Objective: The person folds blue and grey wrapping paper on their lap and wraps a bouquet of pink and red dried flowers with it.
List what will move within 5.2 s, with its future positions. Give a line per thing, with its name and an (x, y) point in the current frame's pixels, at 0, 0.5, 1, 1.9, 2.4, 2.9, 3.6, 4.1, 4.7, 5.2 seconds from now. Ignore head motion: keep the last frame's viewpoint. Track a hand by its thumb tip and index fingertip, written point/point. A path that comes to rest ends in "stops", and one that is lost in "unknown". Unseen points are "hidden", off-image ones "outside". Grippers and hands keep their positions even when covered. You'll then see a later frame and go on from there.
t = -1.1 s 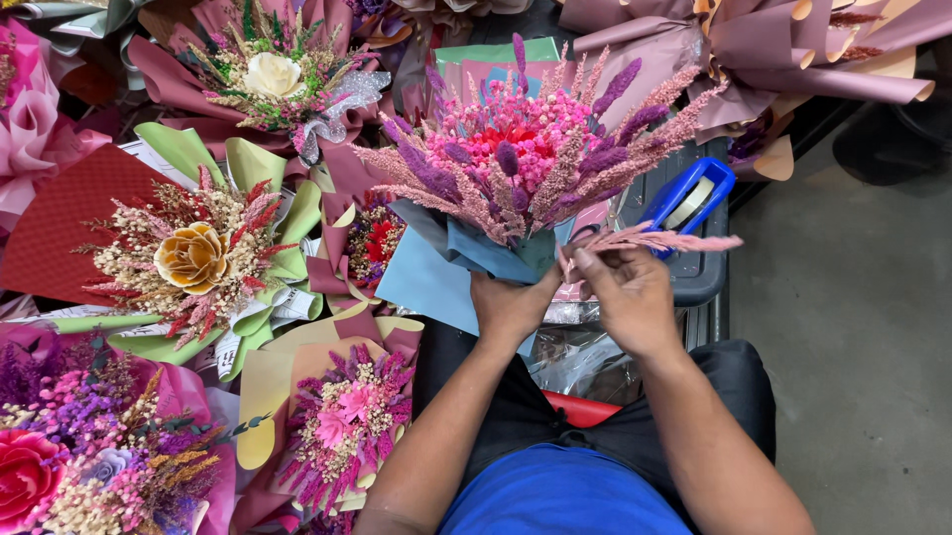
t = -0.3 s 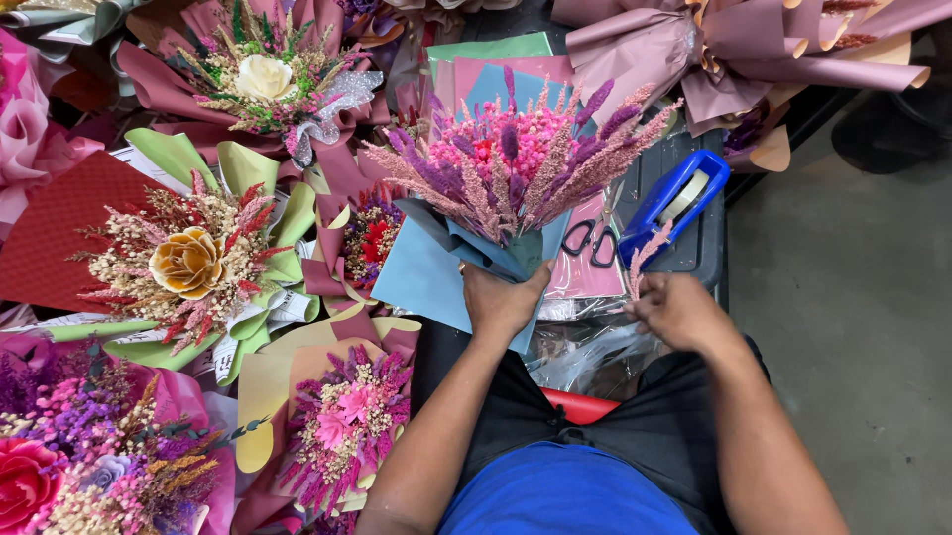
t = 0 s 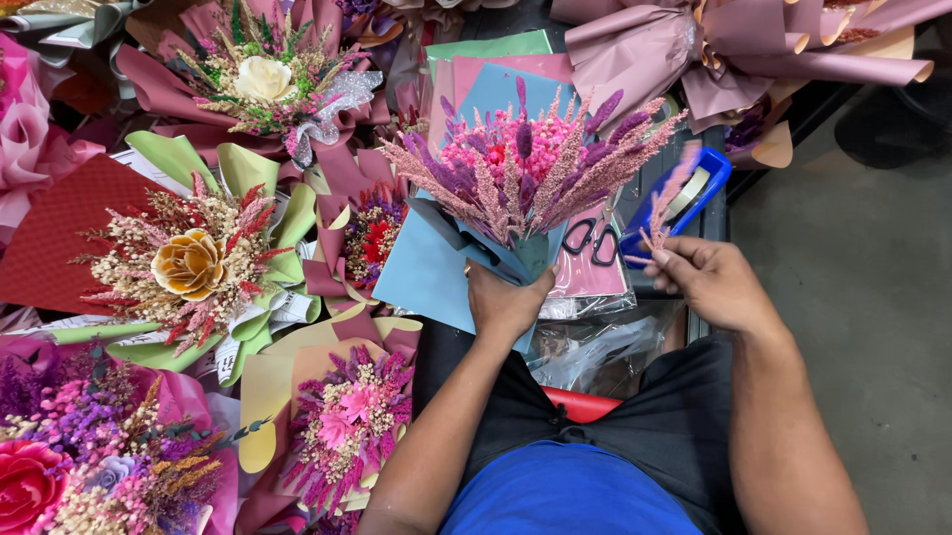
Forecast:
pink and purple dried flower bouquet in blue-grey wrap: (512, 178) (508, 180) (516, 186) (509, 185) (503, 183) (609, 178) (828, 286) (832, 238) (840, 230) (930, 351)
pink dried grass sprig: (666, 198) (617, 295) (636, 235) (652, 205) (818, 239) hidden hidden hidden hidden hidden
left hand: (553, 270)/(488, 249) (548, 272)/(484, 254) (553, 279)/(493, 256) (551, 270)/(495, 257) (544, 269)/(490, 255) (615, 267)/(549, 238) (738, 331)/(704, 251) (756, 320)/(733, 258) (761, 319)/(731, 254) (775, 432)/(777, 338)
right hand: (660, 254)/(646, 250) (624, 316)/(612, 329) (652, 266)/(643, 299) (718, 225)/(684, 225) (856, 259)/(838, 251) (639, 362)/(629, 351) (671, 211)/(669, 217) (716, 336)/(713, 334) (785, 299)/(797, 325) (697, 260)/(735, 228)

